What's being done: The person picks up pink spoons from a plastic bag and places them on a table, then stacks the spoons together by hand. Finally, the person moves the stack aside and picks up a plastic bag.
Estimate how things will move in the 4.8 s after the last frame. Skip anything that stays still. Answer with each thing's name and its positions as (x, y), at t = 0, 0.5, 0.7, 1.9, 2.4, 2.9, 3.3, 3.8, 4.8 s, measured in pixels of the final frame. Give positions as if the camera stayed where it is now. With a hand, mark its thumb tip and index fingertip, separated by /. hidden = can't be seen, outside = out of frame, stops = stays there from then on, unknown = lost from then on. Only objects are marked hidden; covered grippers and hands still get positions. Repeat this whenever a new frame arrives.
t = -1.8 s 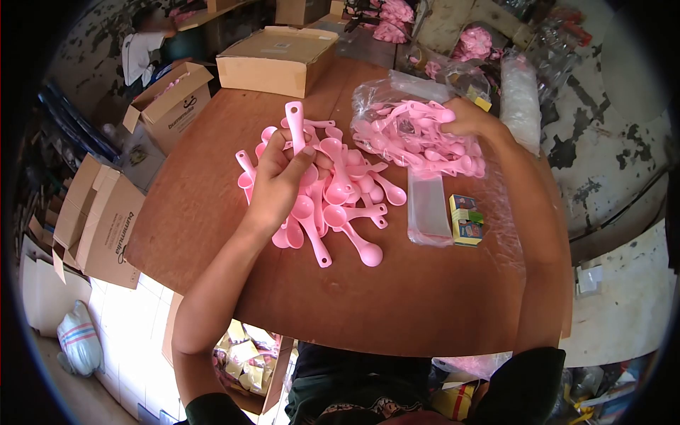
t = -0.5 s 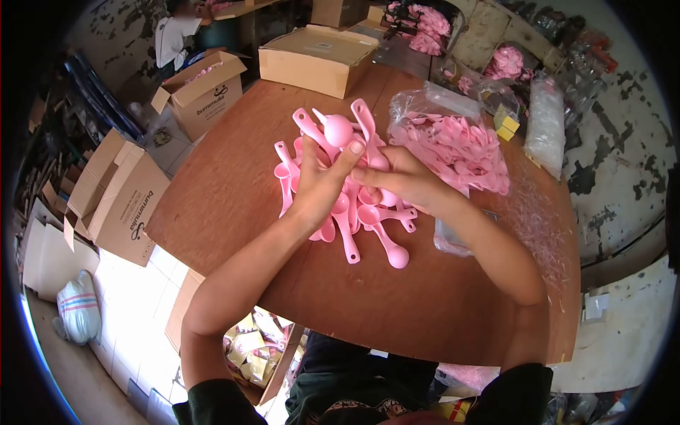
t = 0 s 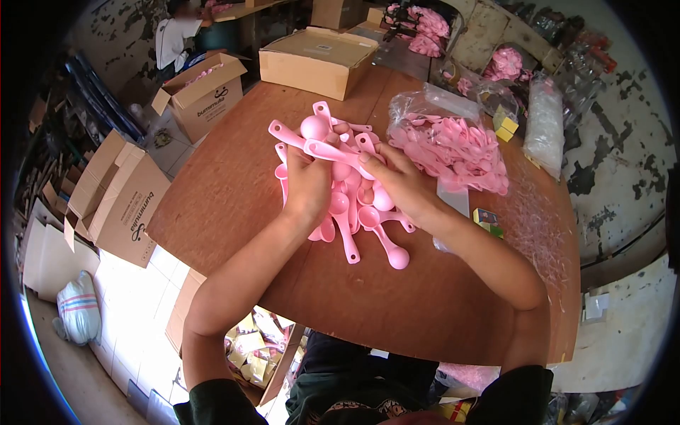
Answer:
pink plastic spoon: (294, 139) (302, 134) (308, 136) hidden hidden hidden hidden hidden hidden
bunch of pink spoons: (342, 152) (368, 133) (365, 138) hidden hidden hidden hidden hidden hidden
bunch of pink spoons: hidden hidden hidden hidden (426, 122) (425, 132) (428, 124) (466, 105) (411, 135)
left hand: (334, 132)/(338, 124) (337, 130)/(332, 118) (343, 141)/(330, 123) (342, 144)/(308, 107) (346, 148)/(324, 111) (351, 151)/(330, 118) (355, 154)/(338, 118) (358, 158)/(347, 125) (357, 144)/(348, 147)
right hand: (361, 152)/(358, 164) (391, 132)/(388, 136) (377, 138)/(378, 142) (421, 122)/(410, 110) (427, 136)/(418, 123) (427, 145)/(424, 129) (430, 140)/(430, 124) (458, 95)/(460, 93) (398, 135)/(387, 125)

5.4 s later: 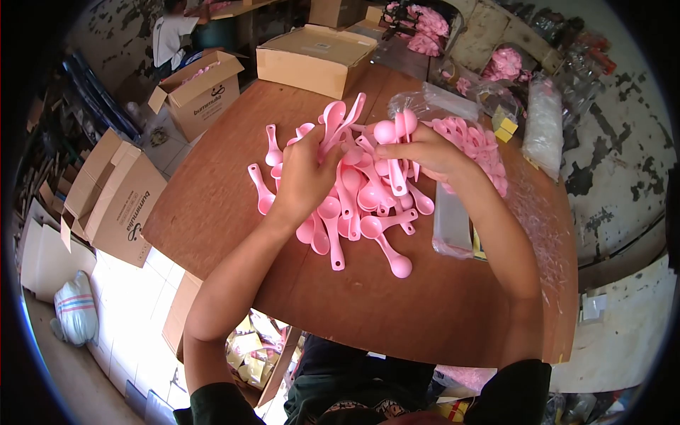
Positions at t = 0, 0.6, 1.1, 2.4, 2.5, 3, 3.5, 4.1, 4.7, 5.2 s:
bunch of pink spoons: hidden hidden (416, 143) (409, 130) (366, 140) (359, 140) (342, 143) (331, 144) (321, 138) (323, 144)
pink plastic spoon: hidden hidden hidden hidden hidden hidden hidden hidden (452, 126) (372, 150)
left hand: (342, 145)/(333, 147) (334, 158)/(330, 120) (343, 159)/(331, 121) (380, 160)/(374, 136) (373, 154)/(372, 138) (340, 137)/(353, 128) (346, 142)/(358, 135) (330, 129)/(341, 125) (323, 123)/(330, 121) (328, 134)/(327, 129)
right hand: (379, 140)/(370, 131) (423, 105)/(422, 97) (416, 160)/(412, 132) (403, 144)/(395, 139) (369, 165)/(363, 151) (364, 145)/(358, 146) (355, 154)/(353, 150) (411, 95)/(407, 85) (451, 132)/(460, 126) (367, 143)/(375, 141)

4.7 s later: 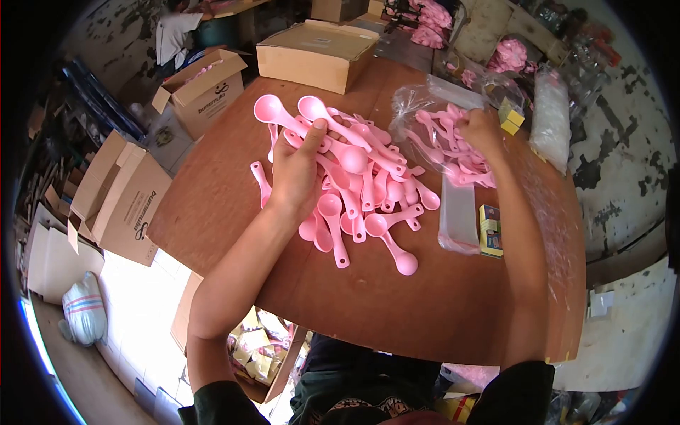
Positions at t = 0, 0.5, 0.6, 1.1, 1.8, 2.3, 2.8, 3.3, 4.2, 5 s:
pink plastic spoon: (457, 119) (375, 144) (370, 146) hidden hidden hidden hidden hidden hidden hidden
bunch of pink spoons: hidden hidden hidden hidden hidden (466, 137) (473, 106) (465, 116) (494, 95) (422, 151)
left hand: (323, 119)/(330, 117) (329, 129)/(328, 124) (334, 127)/(331, 120) (334, 123)/(324, 123) (327, 134)/(300, 120) (341, 146)/(319, 113) (348, 152)/(333, 116) (354, 158)/(345, 120) (366, 163)/(366, 127) (423, 195)/(406, 144)
right hand: (456, 125)/(465, 118) (369, 138)/(378, 135) (365, 140)/(375, 138) (459, 116)/(456, 112) (481, 160)/(462, 129) (476, 150)/(468, 128) (466, 114)/(467, 96) (463, 122)/(465, 105) (490, 90)/(491, 76) (407, 156)/(417, 142)

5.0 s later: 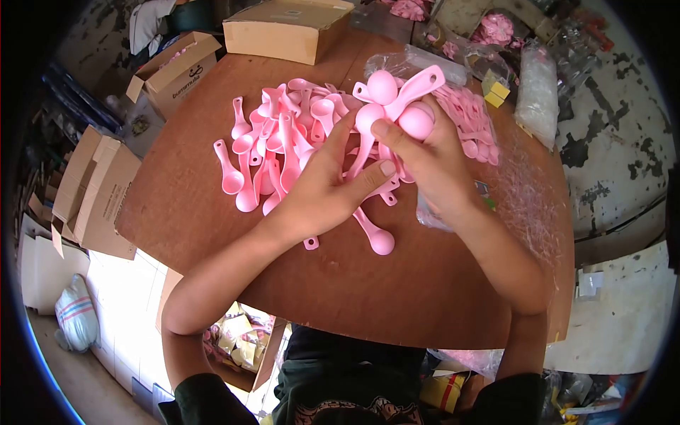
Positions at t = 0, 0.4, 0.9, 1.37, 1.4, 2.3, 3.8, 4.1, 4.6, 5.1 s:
bunch of pink spoons: (393, 115) (385, 120) (407, 116) (382, 136) (382, 136) (384, 132) (315, 99) (370, 76) hidden hidden
bunch of pink spoons: hidden hidden hidden hidden hidden hidden hidden hidden (428, 90) (398, 87)
left hand: (394, 164)/(375, 108) (378, 157)/(371, 122) (356, 145)/(354, 144) (373, 170)/(358, 127) (373, 171)/(359, 128) (339, 146)/(357, 133) (297, 119)/(279, 78) (312, 113)/(274, 64) (283, 86)/(322, 99) (286, 93)/(319, 110)
right hand: (374, 120)/(387, 105) (366, 118)/(375, 104) (412, 101)/(408, 89) (377, 140)/(372, 126) (376, 141)/(372, 126) (383, 142)/(392, 130) (319, 111)/(325, 86) (369, 79)/(357, 63) (430, 78)/(431, 77) (397, 95)/(409, 85)

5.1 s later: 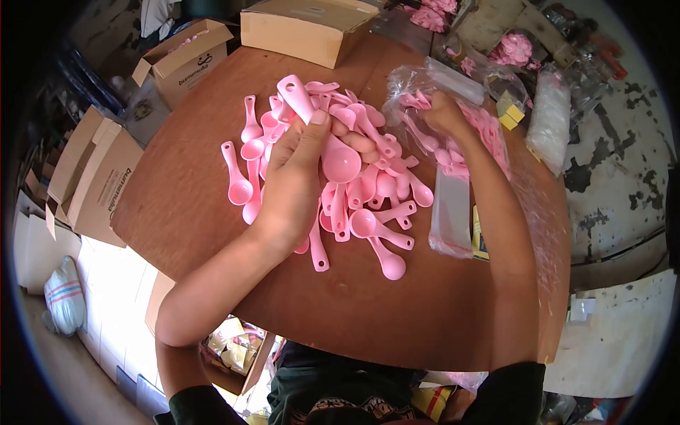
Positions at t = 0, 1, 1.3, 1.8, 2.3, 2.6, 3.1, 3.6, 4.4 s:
pink plastic spoon: (321, 132) (299, 118) (297, 97) (304, 110) hidden hidden hidden hidden hidden
bunch of pink spoons: (419, 102) (456, 120) (419, 127) (363, 123) hidden hidden hidden hidden hidden
bunch of pink spoons: hidden hidden hidden hidden hidden hidden (444, 125) (424, 120) (448, 110)
left hand: (318, 106)/(354, 132) (308, 101)/(335, 120) (307, 101)/(305, 108) (305, 122)/(296, 107) (329, 127)/(306, 100) (332, 129)/(313, 103) (333, 131)/(313, 106) (334, 134)/(313, 108) (328, 138)/(309, 105)
right hand: (416, 111)/(429, 101) (438, 139)/(434, 114) (412, 136)/(412, 100) (370, 134)/(373, 99) (449, 114)/(452, 100) (454, 143)/(464, 127) (434, 138)/(444, 113) (415, 144)/(415, 113) (449, 120)/(452, 109)

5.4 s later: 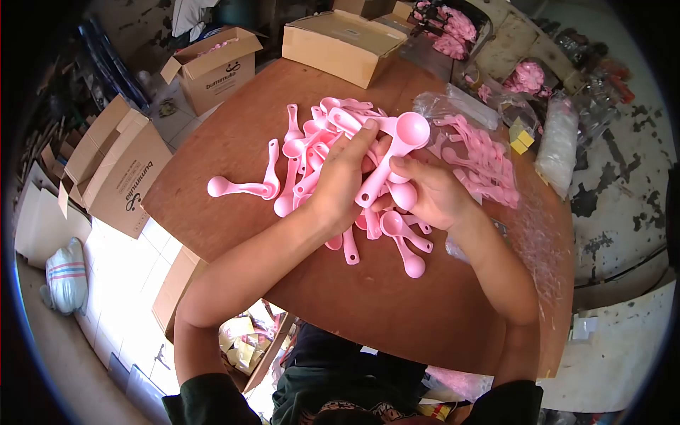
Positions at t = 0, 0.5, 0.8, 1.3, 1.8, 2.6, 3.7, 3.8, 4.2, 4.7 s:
bunch of pink spoons: (390, 154) (392, 149) (420, 130) (393, 158) (369, 136) (356, 127) hidden hidden hidden hidden
bunch of pink spoons: hidden hidden hidden hidden hidden hidden (456, 130) (459, 132) (469, 126) (501, 111)
left hand: (371, 119)/(389, 148) (386, 129)/(401, 141) (376, 115)/(396, 124) (381, 118)/(397, 141) (399, 138)/(389, 127) (378, 132)/(357, 101) (367, 121)/(333, 76) (367, 123)/(339, 77) (370, 129)/(353, 85) (387, 137)/(378, 97)
right hand: (395, 150)/(375, 146) (407, 131)/(387, 142) (472, 101)/(449, 109) (409, 144)/(403, 160) (453, 91)/(448, 98) (458, 133)/(456, 129) (463, 143)/(449, 117) (466, 144)/(451, 120) (466, 134)/(465, 123) (508, 89)/(507, 78)

